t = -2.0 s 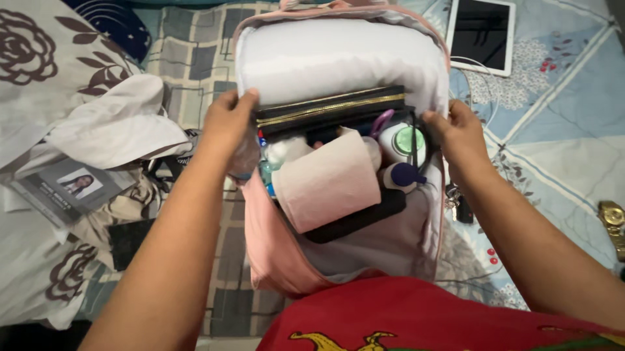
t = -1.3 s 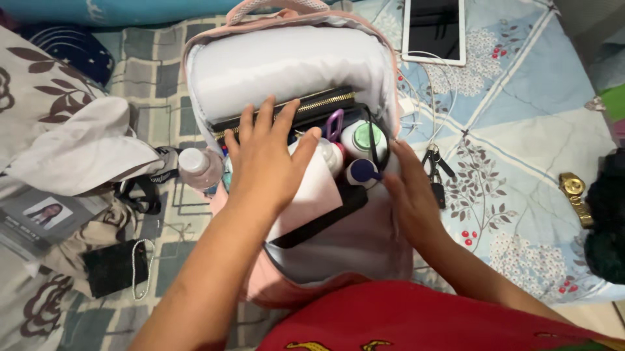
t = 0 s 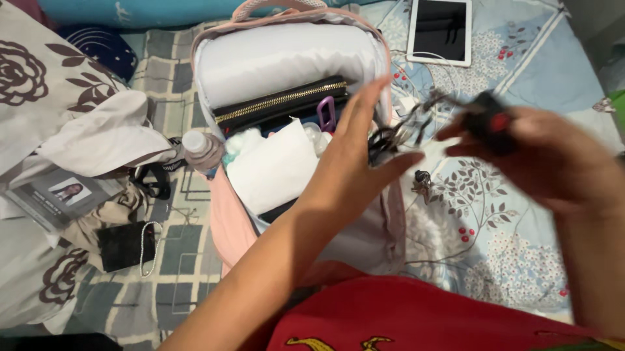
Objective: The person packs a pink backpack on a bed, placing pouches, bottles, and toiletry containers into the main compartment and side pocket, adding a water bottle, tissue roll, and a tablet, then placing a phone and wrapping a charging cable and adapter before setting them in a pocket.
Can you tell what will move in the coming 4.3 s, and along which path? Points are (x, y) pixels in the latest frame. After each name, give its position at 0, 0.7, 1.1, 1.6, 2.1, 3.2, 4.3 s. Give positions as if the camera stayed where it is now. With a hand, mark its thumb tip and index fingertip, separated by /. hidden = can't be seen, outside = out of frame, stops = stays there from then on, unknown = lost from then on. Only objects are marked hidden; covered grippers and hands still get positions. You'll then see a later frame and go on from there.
pink backpack: (298, 151) (298, 151) (298, 151) (298, 151) (298, 151) (303, 149) (298, 132)
black key fob with keys: (483, 121) (436, 174) (456, 181) (444, 190) stops
white adapter with red plug: (399, 124) (399, 124) (399, 124) (405, 142) (409, 155) hidden (415, 168)
left hand: (416, 158)/(388, 86) (403, 199)/(398, 155) (341, 153)/(344, 134) (338, 141)/(344, 130) (282, 107)/(275, 80) (286, 187)/(279, 158) (202, 85)/(185, 67)
right hand: (496, 126)/(456, 125) (437, 176)/(426, 175) (453, 181)/(464, 166) (397, 147)/(383, 126) (427, 195)/(417, 188) (405, 170)/(387, 176) (346, 108)/(355, 107)

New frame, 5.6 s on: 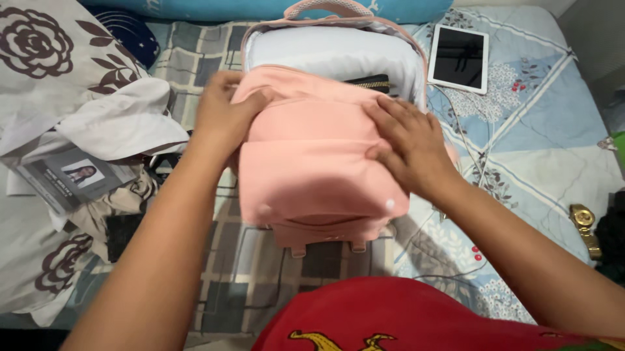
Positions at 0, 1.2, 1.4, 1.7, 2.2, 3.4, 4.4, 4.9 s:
pink backpack: (330, 137) (333, 137) (332, 135) (329, 134) (327, 132) (344, 133) (331, 128) (321, 133)
left hand: (266, 91)/(245, 78) (302, 133)/(306, 133) (293, 171)/(288, 172) (215, 148)/(208, 142) (275, 83)/(280, 82) (361, 133)/(356, 98) (257, 158)/(212, 124) (247, 184)/(237, 166)
right hand: (364, 154)/(366, 106) (388, 189)/(381, 141) (384, 200)/(388, 139) (400, 134)/(421, 91) (436, 105)/(448, 91) (422, 169)/(416, 163) (416, 130)/(432, 105) (325, 159)/(329, 122)

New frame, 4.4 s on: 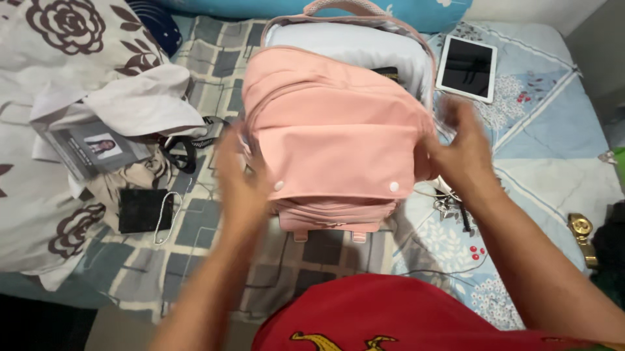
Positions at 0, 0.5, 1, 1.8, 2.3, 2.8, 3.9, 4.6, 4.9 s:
pink backpack: (340, 127) (339, 128) (347, 122) (350, 127) (337, 123) (344, 123) (340, 140) (346, 138) (361, 128)
white tablet: (467, 68) (467, 68) (467, 68) (467, 68) (467, 68) (467, 68) (467, 68) (467, 68) (489, 85)
left hand: (268, 153)/(227, 119) (253, 182)/(244, 164) (255, 174)/(256, 178) (330, 107)/(313, 91) (280, 110)/(274, 98) (338, 152)/(330, 117) (351, 272)/(352, 249) (398, 154)/(388, 98) (395, 142)/(389, 101)
right hand: (420, 134)/(436, 110) (333, 157)/(339, 122) (346, 162)/(343, 141) (324, 107)/(319, 101) (405, 100)/(407, 107) (463, 137)/(456, 139) (406, 74)/(405, 72) (485, 124)/(477, 128) (489, 120)/(482, 119)

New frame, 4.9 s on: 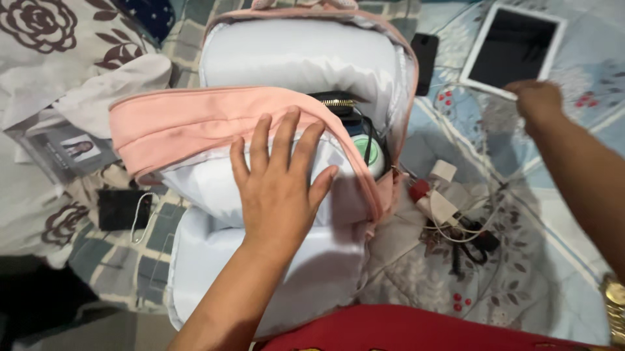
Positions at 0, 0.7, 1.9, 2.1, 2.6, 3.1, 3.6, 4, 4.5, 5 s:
pink backpack: (283, 161) (280, 151) (272, 199) (268, 194) (241, 210) (297, 172) (277, 179) (289, 182) (267, 194) (275, 176)
white tablet: (512, 51) (498, 41) (402, 148) (331, 204) (237, 260) (263, 239) (262, 239) (293, 239) (302, 238) (320, 241)
left hand: (332, 171)/(316, 125) (310, 162)/(298, 126) (236, 158)/(233, 134) (231, 144)/(225, 125) (209, 168)/(195, 148) (234, 272)/(248, 263) (207, 263)/(233, 252) (213, 266)/(203, 226) (212, 258)/(209, 217) (301, 191)/(265, 132)
right hand: (516, 93)/(508, 91) (513, 67)/(504, 67) (603, 121)/(586, 113) (464, 171)/(468, 156) (237, 232)/(248, 216) (255, 229)/(271, 213) (255, 244)/(271, 227) (342, 234)/(347, 214) (360, 250)/(353, 233) (455, 82)/(442, 86)

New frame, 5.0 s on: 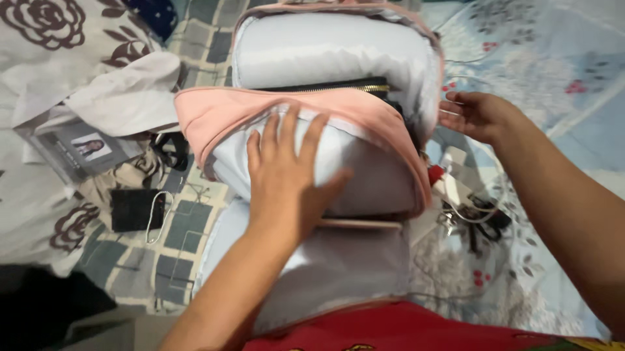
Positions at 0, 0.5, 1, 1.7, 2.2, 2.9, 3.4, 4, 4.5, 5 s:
pink backpack: (317, 156) (332, 146) (320, 162) (296, 200) (304, 179) (306, 182) (298, 175) (292, 180) (286, 188) (300, 179)
black phone: hidden hidden (457, 105) (436, 148) (299, 231) (192, 208) (198, 223) (213, 220) (235, 236) (235, 236)
left hand: (344, 170)/(321, 110) (354, 172)/(332, 108) (350, 174)/(327, 113) (208, 215)/(199, 189) (240, 251)/(237, 222) (229, 249)/(235, 222) (218, 237)/(235, 226) (214, 237)/(228, 219) (190, 237)/(208, 208) (206, 277)/(220, 242)
right hand: (460, 92)/(448, 96) (438, 97)/(438, 100) (480, 100)/(488, 104) (509, 126)/(484, 134) (318, 225)/(315, 197) (202, 188)/(206, 164) (189, 210)/(201, 197) (221, 234)/(232, 221) (257, 240)/(256, 215) (393, 323)/(375, 277)

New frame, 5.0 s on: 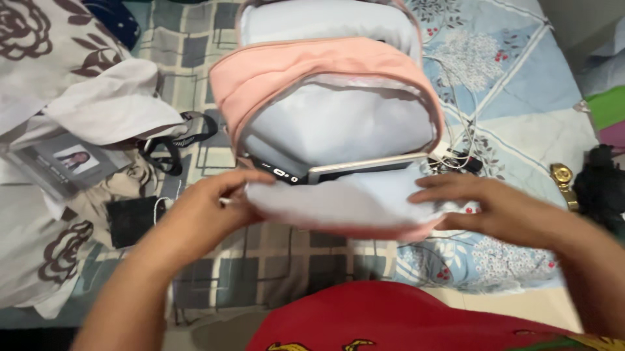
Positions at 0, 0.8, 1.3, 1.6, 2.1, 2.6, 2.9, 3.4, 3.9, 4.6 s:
pink backpack: (332, 122) (344, 135) (341, 137) (353, 131) stops
white tablet: (367, 168) (349, 170) (395, 176) stops
white charger with cable: (432, 120) (432, 120) (432, 120) (432, 120) (442, 147) (403, 143) (246, 101) (330, 132) (314, 148) (361, 165)
left hand: (263, 217)/(269, 185) (320, 101)/(300, 40) (323, 80)/(308, 27) (353, 80)/(355, 62) (432, 137)/(431, 108) (448, 94)/(450, 115) (232, 41)/(256, 54) (320, 78)/(347, 81) (314, 101)/(330, 106) (403, 113)/(414, 129)
right hand: (439, 231)/(412, 201) (363, 173)/(357, 156) (431, 135)/(419, 138) (433, 150)/(440, 147) (512, 111)/(498, 119) (541, 15)/(504, 36) (452, 114)/(441, 122) (459, 171)/(449, 171) (556, 114)/(541, 109) (429, 111)/(417, 96)

